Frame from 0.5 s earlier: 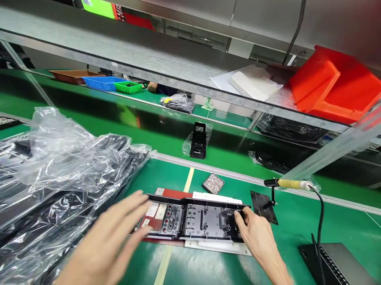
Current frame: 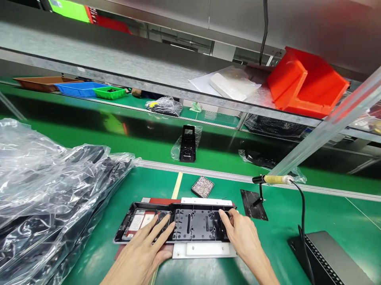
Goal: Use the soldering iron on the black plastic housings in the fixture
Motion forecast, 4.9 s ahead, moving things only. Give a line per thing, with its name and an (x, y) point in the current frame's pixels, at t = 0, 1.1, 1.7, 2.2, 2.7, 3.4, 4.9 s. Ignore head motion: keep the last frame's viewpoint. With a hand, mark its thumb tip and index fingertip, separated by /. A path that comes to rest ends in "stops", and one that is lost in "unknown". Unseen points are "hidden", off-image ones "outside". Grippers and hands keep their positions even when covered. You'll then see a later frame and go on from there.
soldering iron with yellow handle: (274, 180) (293, 173) (311, 176) (313, 183) (309, 184) (279, 197) (234, 210)
left hand: (169, 251)/(175, 225) (207, 181)/(208, 186) (207, 180)/(208, 184) (213, 225)/(216, 229) (216, 231)/(218, 235) (202, 234)/(215, 229) (183, 226)/(192, 220)
right hand: (223, 211)/(226, 225) (290, 169)/(301, 165) (300, 170)/(314, 164) (313, 180)/(323, 178) (301, 181)/(311, 176) (298, 188)/(286, 191) (233, 195)/(233, 212)

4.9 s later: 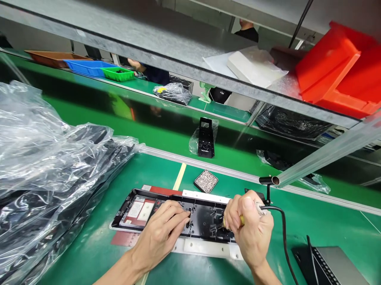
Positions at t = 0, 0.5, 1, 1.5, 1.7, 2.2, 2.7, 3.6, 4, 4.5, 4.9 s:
left hand: (183, 221)/(193, 216) (202, 180)/(204, 182) (211, 182)/(211, 186) (212, 194)/(215, 198) (215, 207)/(215, 212) (217, 208)/(215, 213) (208, 211)/(215, 214) (200, 174)/(201, 179) (200, 176)/(200, 180) (193, 205)/(195, 211) (193, 224)/(196, 230)

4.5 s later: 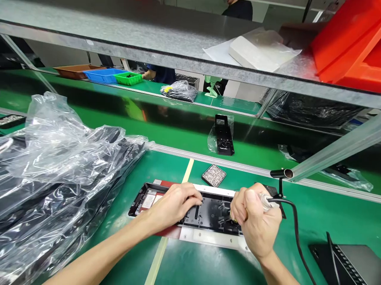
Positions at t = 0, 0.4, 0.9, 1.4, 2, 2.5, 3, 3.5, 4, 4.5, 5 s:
left hand: (200, 197)/(202, 204) (201, 215)/(204, 221) (193, 216)/(204, 217) (184, 218)/(203, 217) (194, 199)/(205, 195) (213, 172)/(214, 176) (214, 173)/(214, 177) (204, 193)/(205, 199) (203, 200)/(205, 203) (193, 204)/(205, 203) (192, 203)/(204, 202)

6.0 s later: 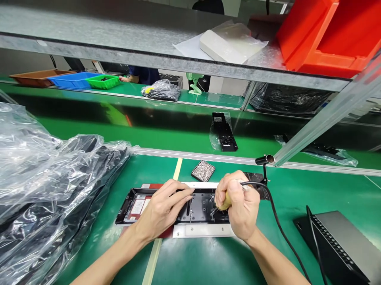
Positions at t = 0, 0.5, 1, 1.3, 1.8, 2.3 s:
soldering iron with yellow handle: (229, 198) (233, 196) (240, 198) (239, 198) (235, 195) (232, 195)
left hand: (187, 197)/(196, 191) (219, 186)/(227, 172) (254, 191)/(249, 185) (245, 187)/(247, 184) (243, 183)/(247, 182) (238, 184)/(244, 182)
right hand: (230, 181)/(224, 197) (229, 181)/(225, 194) (252, 179)/(228, 200) (256, 184)/(227, 203) (253, 179)/(228, 198) (243, 182)/(229, 200)

